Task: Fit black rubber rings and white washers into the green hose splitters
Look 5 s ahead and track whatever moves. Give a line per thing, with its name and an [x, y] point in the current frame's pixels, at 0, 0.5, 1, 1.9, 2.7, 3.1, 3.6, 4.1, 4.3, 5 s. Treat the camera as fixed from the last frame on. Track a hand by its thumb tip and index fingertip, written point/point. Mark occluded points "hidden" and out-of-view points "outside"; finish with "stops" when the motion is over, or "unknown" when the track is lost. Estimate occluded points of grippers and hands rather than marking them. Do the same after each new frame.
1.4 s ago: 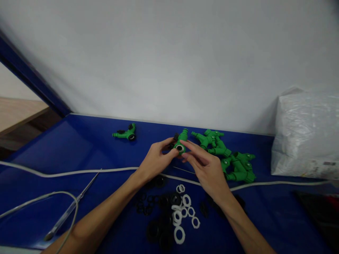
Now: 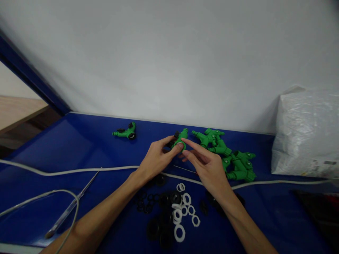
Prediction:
green hose splitter: [180, 141] [177, 137] [163, 136] [173, 148] [171, 148] [171, 149] [170, 150] [171, 150] stops
white washer: [181, 145] [177, 142] [165, 133] hidden hidden hidden hidden hidden hidden hidden
black threaded ring: [160, 180] [160, 180] [160, 181] [181, 149] [178, 150] [177, 150] [178, 151] stops
left hand: [183, 144]/[186, 143] [176, 138]/[181, 140] [160, 127]/[167, 126] [176, 141]/[178, 148] [174, 142]/[176, 150] [173, 140]/[175, 151] [174, 142]/[176, 152] [175, 142]/[179, 150] [176, 144]/[182, 146] [176, 144]/[181, 143]
right hand: [184, 152]/[181, 140] [185, 150]/[183, 138] [162, 188]/[155, 178] [183, 154]/[181, 144] [176, 160]/[178, 143] [177, 160]/[178, 144] [181, 159]/[176, 147] [180, 159]/[175, 146] [178, 160]/[180, 150] [179, 158]/[180, 150]

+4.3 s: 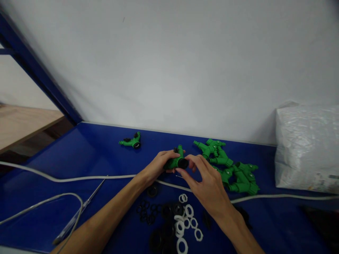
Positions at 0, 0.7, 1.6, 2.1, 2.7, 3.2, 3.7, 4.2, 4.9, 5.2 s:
left hand: [179, 154]/[184, 156] [179, 154]/[184, 152] [179, 154]/[183, 152] [179, 153]/[181, 159] [180, 154]/[183, 158] [179, 155]/[179, 161] [179, 152]/[179, 160] [181, 153]/[183, 161] [184, 153]/[188, 153] [183, 153]/[185, 164]
right hand: [180, 169]/[183, 160] [181, 168]/[183, 160] [181, 168]/[183, 157] [176, 165]/[178, 158] [177, 158]/[182, 164] [180, 170]/[176, 159] [178, 167]/[176, 161] [179, 165]/[179, 161] [182, 161]/[186, 165] [181, 168]/[177, 156]

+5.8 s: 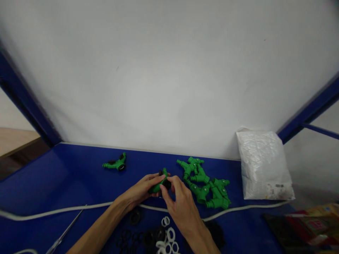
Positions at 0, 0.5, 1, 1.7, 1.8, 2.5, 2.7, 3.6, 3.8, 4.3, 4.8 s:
green hose splitter: [161, 183] [159, 186] [162, 181] [164, 171] [168, 169] [166, 177] [164, 179] [162, 181] [162, 182] [154, 180] [155, 181]
black threaded ring: [167, 184] [165, 186] [168, 183] [173, 179] [177, 177] [173, 180] [172, 180] [167, 187] [167, 187] [159, 177] [160, 177]
left hand: [166, 176]/[169, 181] [165, 176]/[167, 185] [167, 176]/[170, 175] [164, 181]/[166, 165] [160, 174]/[165, 165] [161, 170]/[169, 172] [160, 176]/[167, 172] [167, 176]/[171, 174] [167, 176]/[171, 173] [159, 168]/[164, 174] [160, 168]/[166, 170]
right hand: [163, 186]/[164, 184] [163, 191]/[161, 180] [164, 188]/[164, 183] [172, 180]/[174, 180] [175, 179]/[176, 178] [171, 185]/[170, 176] [170, 186]/[169, 178] [163, 192]/[164, 187] [163, 192]/[164, 187] [165, 223]/[161, 221] [166, 223]/[165, 223]

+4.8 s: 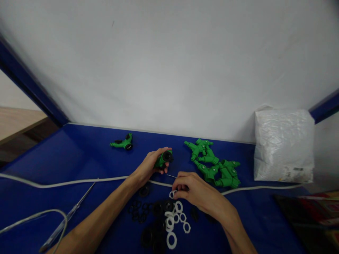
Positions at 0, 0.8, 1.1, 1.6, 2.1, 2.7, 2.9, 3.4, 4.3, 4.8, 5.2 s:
green hose splitter: [162, 159] [169, 165] [169, 165] [168, 165] [171, 165] [172, 158] stops
black threaded ring: [167, 156] [173, 165] [174, 166] [174, 165] [175, 166] [179, 160] [177, 160] [177, 162] [176, 163] [176, 160] [177, 160]
small white washer: [175, 193] [176, 167] [175, 166] [175, 165] [175, 167] [179, 160] [177, 161] [177, 162] [176, 163] [176, 161] [177, 160]
left hand: [167, 147]/[173, 150] [174, 155]/[179, 153] [175, 155]/[179, 153] [175, 154]/[180, 153] [175, 153]/[176, 154] [176, 159]/[179, 151] [176, 162]/[179, 152] [173, 163]/[178, 151] [174, 164]/[178, 150] [175, 162]/[178, 149] [178, 162]/[178, 150]
right hand: [174, 196]/[172, 196] [176, 165]/[178, 167] [175, 164]/[180, 164] [173, 167]/[171, 158] [175, 165]/[173, 160] [181, 158]/[177, 152] [178, 160]/[175, 153] [177, 163]/[174, 155] [176, 164]/[174, 156] [177, 163]/[174, 152] [180, 163]/[175, 153]

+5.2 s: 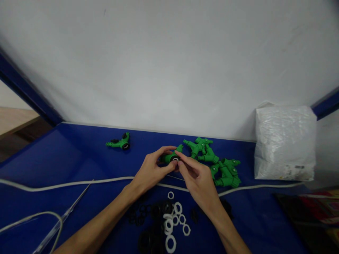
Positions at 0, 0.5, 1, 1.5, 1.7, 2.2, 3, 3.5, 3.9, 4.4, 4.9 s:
green hose splitter: [170, 157] [170, 158] [169, 158] [171, 157] [171, 157] [171, 157] [171, 156] [173, 156] [173, 157] [173, 156] [176, 154]
left hand: [176, 161]/[177, 149] [175, 161]/[177, 149] [173, 161]/[177, 149] [171, 161]/[177, 149] [172, 161]/[177, 148] [175, 161]/[177, 149] [175, 160]/[177, 149] [176, 160]/[178, 149] [176, 159]/[178, 149] [176, 159]/[179, 150] [174, 153]/[178, 147]

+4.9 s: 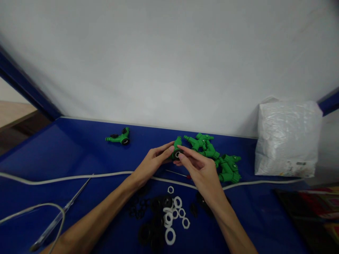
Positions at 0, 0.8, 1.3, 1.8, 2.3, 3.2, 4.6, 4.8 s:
left hand: [175, 148]/[179, 142] [176, 153]/[179, 147] [173, 149]/[180, 149] [173, 150]/[180, 148] [175, 153]/[182, 148] [173, 157]/[184, 152] [179, 156]/[179, 149] [180, 155]/[181, 148]
right hand: [179, 155]/[177, 146] [177, 159]/[176, 151] [176, 157]/[174, 149] [174, 161]/[175, 145] [178, 158]/[176, 147] stops

